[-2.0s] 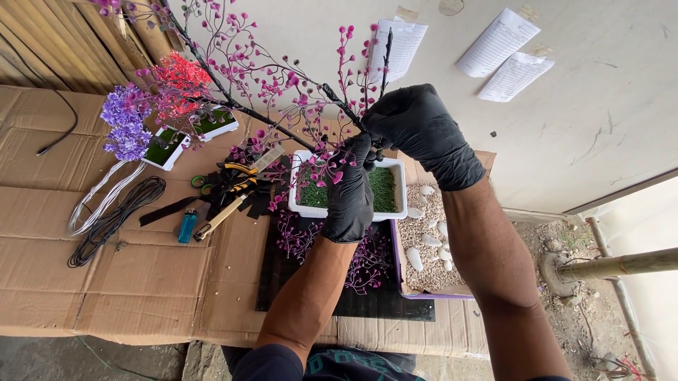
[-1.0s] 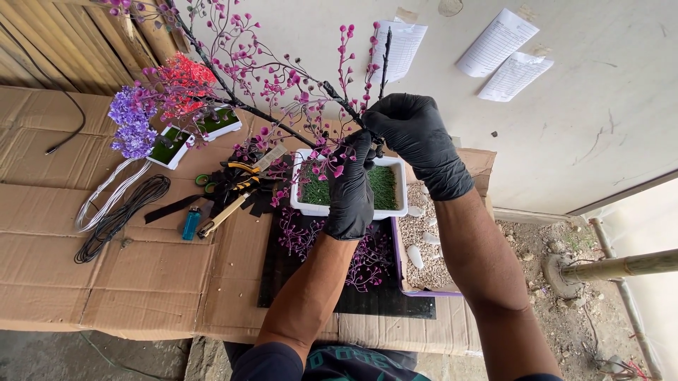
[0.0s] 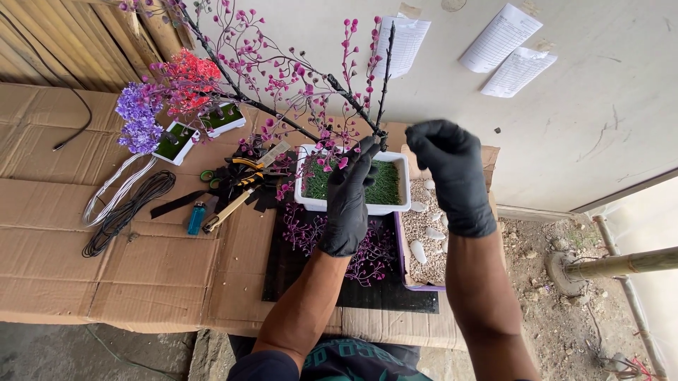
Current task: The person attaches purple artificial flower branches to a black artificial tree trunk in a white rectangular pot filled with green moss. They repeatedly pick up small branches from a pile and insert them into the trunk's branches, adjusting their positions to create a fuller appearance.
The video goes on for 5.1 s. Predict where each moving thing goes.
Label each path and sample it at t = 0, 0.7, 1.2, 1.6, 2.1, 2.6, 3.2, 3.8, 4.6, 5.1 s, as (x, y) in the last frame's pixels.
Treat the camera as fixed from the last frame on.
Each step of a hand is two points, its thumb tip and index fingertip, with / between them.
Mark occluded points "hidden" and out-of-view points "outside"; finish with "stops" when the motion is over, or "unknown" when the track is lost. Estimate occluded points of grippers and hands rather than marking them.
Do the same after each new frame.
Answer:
purple artificial flower sprig: hidden hidden hidden hidden (332, 233) (360, 224) (408, 169) (388, 203) (385, 229) (374, 213)
left hand: (369, 156)/(367, 143) (302, 242)/(287, 232) (295, 234)/(288, 239) (308, 239)/(306, 240) (323, 233)/(317, 230) (355, 236)/(351, 226) (355, 206)/(357, 199) (384, 231)/(385, 227) (390, 271)/(392, 265) (383, 243)/(390, 247)
right hand: (405, 137)/(409, 132) (357, 286)/(358, 264) (343, 273)/(342, 259) (347, 269)/(349, 262) (348, 251)/(349, 243) (353, 218)/(356, 221) (405, 163)/(405, 171) (386, 205)/(389, 197) (385, 218)/(385, 210) (382, 192)/(373, 191)

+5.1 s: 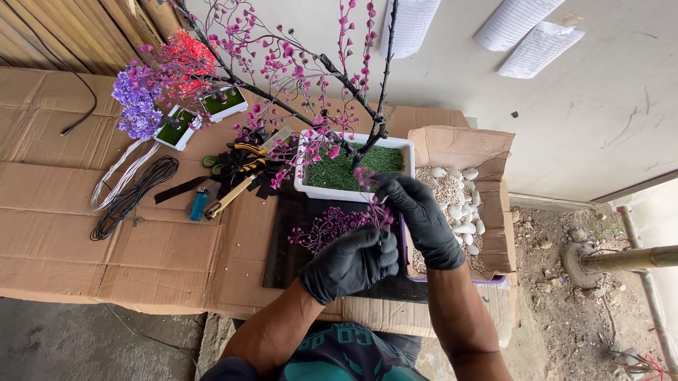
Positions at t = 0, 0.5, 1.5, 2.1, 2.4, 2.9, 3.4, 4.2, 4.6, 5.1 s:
purple artificial flower sprig: (373, 201) (369, 171) (357, 150) (337, 112) (330, 103) (325, 95) (316, 92) (312, 82) (310, 81) (305, 81)
left hand: (381, 232)/(388, 236) (383, 189)/(387, 187) (361, 173)/(366, 165) (354, 139)/(363, 129) (355, 135)/(364, 125) (328, 141)/(338, 134) (308, 143)/(319, 138) (309, 137)/(322, 133) (309, 135)/(321, 131) (303, 139)/(315, 137)
right hand: (381, 179)/(373, 178) (382, 199)/(394, 197) (383, 178)/(383, 185) (366, 140)/(364, 138) (363, 133)/(361, 126) (365, 125)/(366, 122) (359, 120)/(361, 115) (367, 105)/(373, 101) stops

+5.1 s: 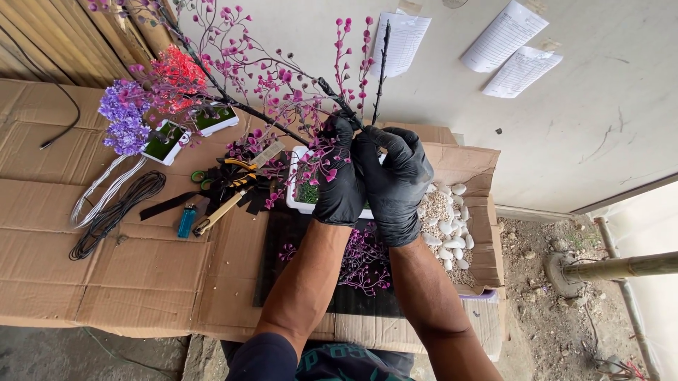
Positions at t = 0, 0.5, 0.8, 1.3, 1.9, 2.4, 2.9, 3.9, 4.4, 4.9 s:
left hand: (296, 161)/(309, 159) (350, 130)/(367, 128) (349, 129)/(366, 129) (345, 126)/(357, 122) (343, 121)/(355, 124) (340, 120)/(358, 132) (342, 124)/(359, 135) (352, 133)/(357, 124) (336, 209)/(347, 184) (335, 236)/(347, 221)
right hand: (365, 134)/(370, 133) (368, 136)/(372, 137) (370, 138)/(372, 140) (367, 139)/(369, 138) (368, 137)/(369, 138) (368, 138)/(369, 138) (367, 138)/(369, 136) (364, 137)/(375, 126) (336, 122)/(382, 83) (338, 110)/(382, 69)

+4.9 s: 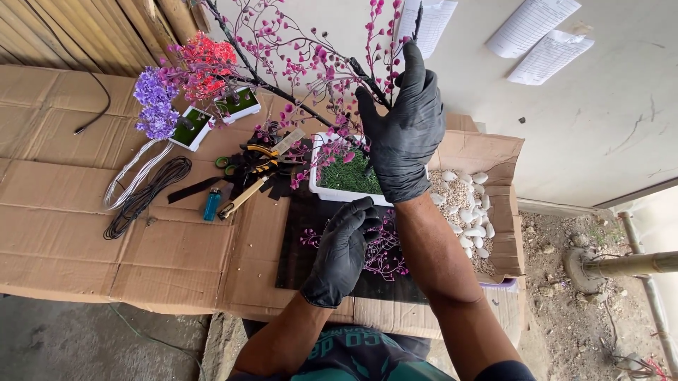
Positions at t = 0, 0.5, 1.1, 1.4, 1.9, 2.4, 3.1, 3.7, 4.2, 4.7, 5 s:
purple artificial flower sprig: hidden hidden hidden hidden hidden hidden (387, 241) (377, 208) (388, 200) (449, 204) (464, 189)
left hand: (358, 216)/(369, 202) (349, 222)/(359, 212) (348, 226)/(358, 216) (340, 232)/(344, 219) (347, 262)/(346, 244) (354, 255)/(354, 242) (358, 245)/(355, 237) (384, 199)/(375, 179) (384, 213)/(381, 209) (423, 232)/(421, 227) (424, 214)/(422, 207)
right hand: (364, 89)/(412, 45) (358, 93)/(403, 46) (376, 128)/(423, 81) (383, 222)/(412, 193) (383, 278)/(382, 258) (375, 258)/(369, 249) (403, 226)/(403, 225) (396, 200)/(400, 200) (412, 212)/(418, 207) (427, 235)/(427, 233) (423, 214)/(425, 216)

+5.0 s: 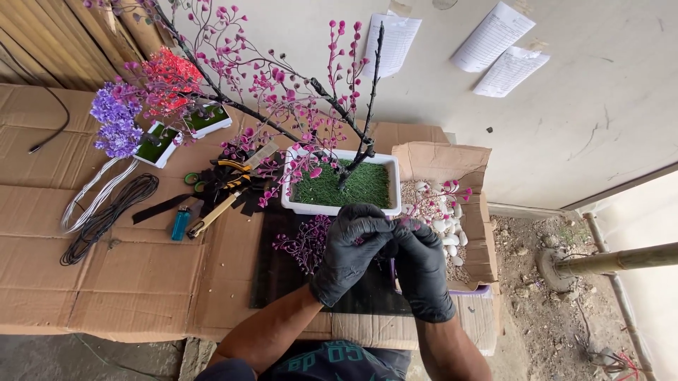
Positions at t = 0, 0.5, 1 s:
purple artificial flower sprig: (432, 204) (433, 94) (411, 86)
left hand: (394, 230)/(391, 224) (373, 156)/(362, 140) (377, 150)/(383, 142)
right hand: (394, 229)/(396, 231) (392, 132)/(393, 138) (384, 131)/(387, 137)

